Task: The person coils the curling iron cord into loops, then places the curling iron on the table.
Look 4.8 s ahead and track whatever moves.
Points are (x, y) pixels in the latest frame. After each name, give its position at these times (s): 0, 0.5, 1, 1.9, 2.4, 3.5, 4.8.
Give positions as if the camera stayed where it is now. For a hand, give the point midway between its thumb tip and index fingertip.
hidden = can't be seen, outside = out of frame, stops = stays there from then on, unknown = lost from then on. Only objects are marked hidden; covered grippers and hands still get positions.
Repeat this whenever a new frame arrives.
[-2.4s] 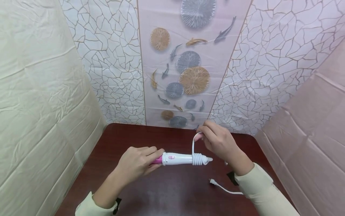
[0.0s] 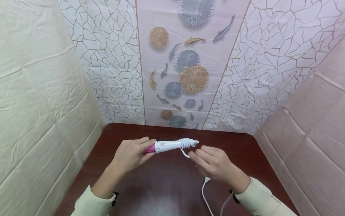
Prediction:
white and pink curling iron with cord: (168, 145) (172, 153) (174, 158) (172, 152) (168, 146) (165, 144) (177, 161)
left hand: (159, 148) (163, 154) (165, 158) (162, 152) (159, 148) (158, 148) (168, 160)
right hand: (195, 155) (195, 140) (194, 134) (193, 148) (188, 162) (195, 161) (195, 132)

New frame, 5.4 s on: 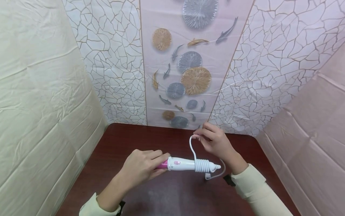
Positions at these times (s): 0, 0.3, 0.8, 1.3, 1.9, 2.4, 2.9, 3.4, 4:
white and pink curling iron with cord: (182, 164) (179, 159) (175, 152) (172, 149) (173, 150) (177, 157) (181, 165) (184, 171) (183, 166)
left hand: (172, 162) (169, 158) (166, 154) (164, 151) (164, 153) (168, 158) (172, 164) (174, 169) (174, 165)
right hand: (197, 136) (195, 143) (192, 159) (191, 167) (193, 162) (195, 154) (199, 144) (202, 133) (199, 131)

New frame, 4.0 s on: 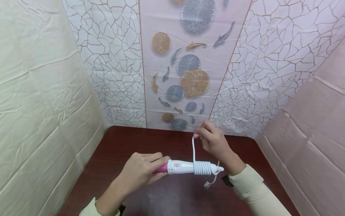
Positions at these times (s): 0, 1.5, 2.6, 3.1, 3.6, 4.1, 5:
white and pink curling iron with cord: (182, 167) (171, 149) (175, 154) (179, 161) (182, 165) (182, 168) (181, 163)
left hand: (173, 166) (162, 151) (166, 157) (170, 163) (173, 168) (173, 169) (171, 164)
right hand: (197, 132) (189, 161) (191, 159) (194, 149) (199, 137) (197, 132) (193, 134)

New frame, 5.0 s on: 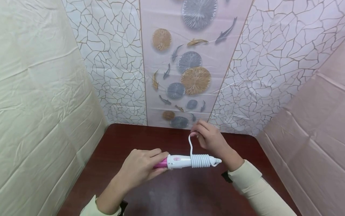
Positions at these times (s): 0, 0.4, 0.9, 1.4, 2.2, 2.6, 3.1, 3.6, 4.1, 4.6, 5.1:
white and pink curling iron with cord: (182, 161) (179, 158) (180, 158) (174, 148) (169, 148) (174, 154) (179, 161) (182, 166) (182, 166) (187, 176) (183, 166)
left hand: (172, 162) (169, 159) (169, 159) (164, 151) (162, 152) (165, 157) (170, 163) (172, 167) (172, 168) (176, 175) (173, 165)
right hand: (194, 132) (191, 142) (191, 144) (191, 158) (189, 171) (192, 156) (193, 143) (193, 140) (194, 135) (202, 127) (202, 135)

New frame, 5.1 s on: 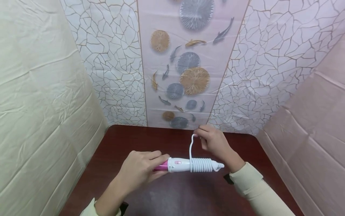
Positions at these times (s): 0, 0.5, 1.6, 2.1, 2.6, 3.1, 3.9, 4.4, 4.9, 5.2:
white and pink curling iron with cord: (183, 165) (178, 155) (170, 147) (174, 154) (179, 161) (182, 165) (183, 166) (180, 160) (175, 152) (174, 151)
left hand: (173, 165) (168, 157) (162, 150) (165, 158) (169, 163) (172, 165) (173, 166) (169, 160) (166, 155) (166, 154)
right hand: (201, 135) (196, 155) (191, 170) (193, 155) (192, 145) (193, 140) (192, 135) (188, 146) (187, 159) (185, 163)

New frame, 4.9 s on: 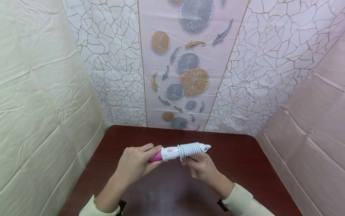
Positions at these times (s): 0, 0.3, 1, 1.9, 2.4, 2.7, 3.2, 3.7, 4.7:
white and pink curling iron with cord: (175, 152) (174, 151) (176, 153) (179, 165) (183, 173) (183, 175) (185, 175) (183, 177) (181, 180)
left hand: (166, 155) (166, 154) (167, 157) (169, 167) (173, 172) (174, 173) (178, 173) (175, 174) (176, 179)
right hand: (186, 159) (185, 163) (187, 158) (184, 159) (184, 163) (183, 166) (184, 165) (183, 168) (183, 175)

